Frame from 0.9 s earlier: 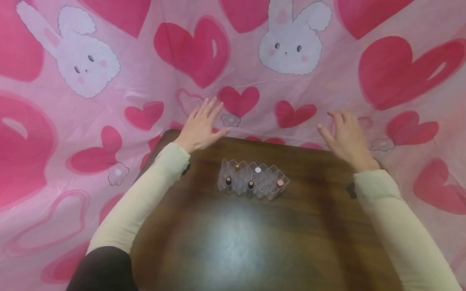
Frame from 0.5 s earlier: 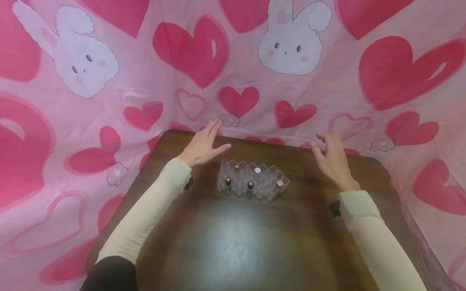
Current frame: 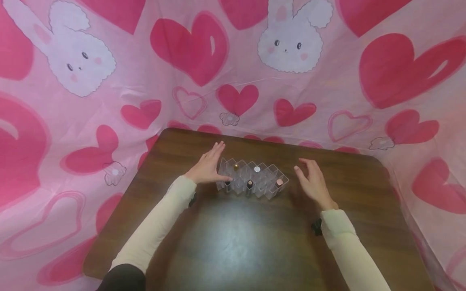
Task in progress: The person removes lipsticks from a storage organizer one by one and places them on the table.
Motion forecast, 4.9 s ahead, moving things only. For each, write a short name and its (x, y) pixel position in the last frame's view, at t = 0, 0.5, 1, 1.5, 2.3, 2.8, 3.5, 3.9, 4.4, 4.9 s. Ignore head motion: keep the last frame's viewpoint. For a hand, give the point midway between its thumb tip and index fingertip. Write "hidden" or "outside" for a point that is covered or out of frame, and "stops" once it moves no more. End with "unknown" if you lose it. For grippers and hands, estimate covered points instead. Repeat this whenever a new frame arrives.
clear plastic lipstick organizer: (252, 179) (252, 179) (252, 179) (252, 179) (251, 179) (249, 180) (247, 183) (247, 185) stops
brown lipstick with peach top: (278, 184) (278, 184) (278, 184) (278, 184) (277, 184) (276, 186) (276, 189) (276, 191) stops
lipstick with shiny pink top: (257, 170) (257, 170) (257, 169) (257, 169) (256, 170) (254, 171) (253, 175) (253, 177) stops
left hand: (227, 162) (228, 175) unknown
right hand: (299, 164) (283, 176) (278, 181) (278, 180) (277, 180) (276, 181) (274, 185) (275, 188) stops

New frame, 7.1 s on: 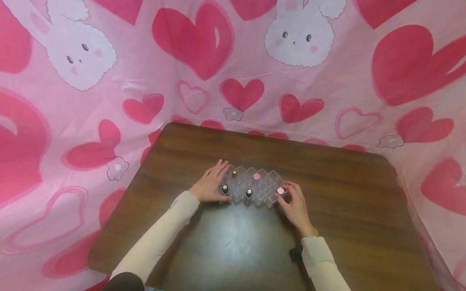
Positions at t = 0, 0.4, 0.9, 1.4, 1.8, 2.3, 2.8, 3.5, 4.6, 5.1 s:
right hand: (279, 193) (279, 193) (279, 193) (278, 193) (278, 193) (279, 192) (281, 189) (281, 189) (281, 187) (284, 185)

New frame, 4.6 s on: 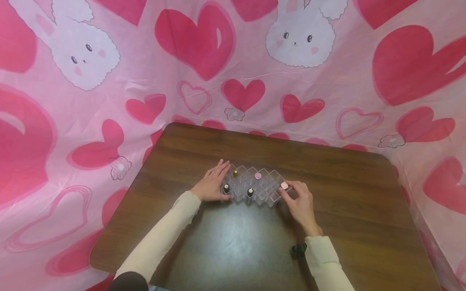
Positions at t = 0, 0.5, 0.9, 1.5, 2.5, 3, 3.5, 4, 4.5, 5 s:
brown lipstick with peach top: (283, 187) (285, 186) (286, 184) (291, 181) (302, 178) (306, 177) (308, 177) (307, 178) (305, 180) (303, 182)
right hand: (283, 187) (286, 185) (287, 184) (292, 180) (304, 176) (308, 174) (310, 175) (309, 175) (307, 178) (305, 181)

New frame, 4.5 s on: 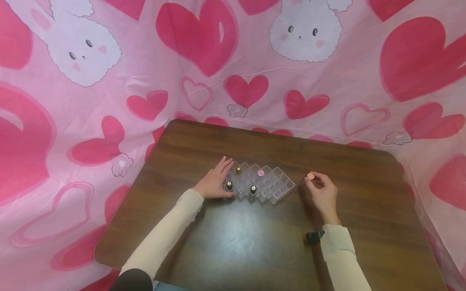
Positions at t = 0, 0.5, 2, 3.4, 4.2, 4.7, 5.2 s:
right hand: (310, 176) (309, 178) (306, 178) (308, 177) (308, 167) (296, 165) (280, 168)

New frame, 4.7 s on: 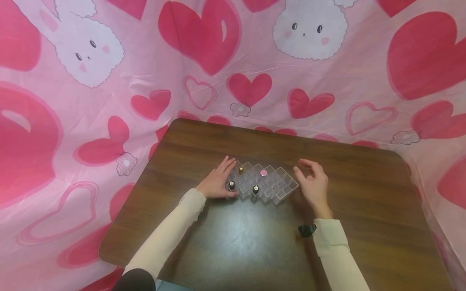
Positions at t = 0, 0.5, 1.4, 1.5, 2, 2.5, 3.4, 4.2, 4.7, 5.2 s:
right hand: (299, 165) (283, 168) (267, 175) (266, 175) stops

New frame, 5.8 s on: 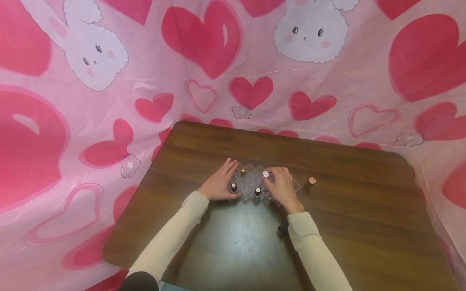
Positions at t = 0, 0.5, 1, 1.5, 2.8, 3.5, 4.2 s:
lipstick with shiny pink top: (266, 175) (266, 173) (266, 172) (267, 170) (270, 168) (276, 167) (283, 165)
right hand: (265, 176) (265, 175) (265, 174) (265, 172) (268, 169) (275, 168) (283, 165)

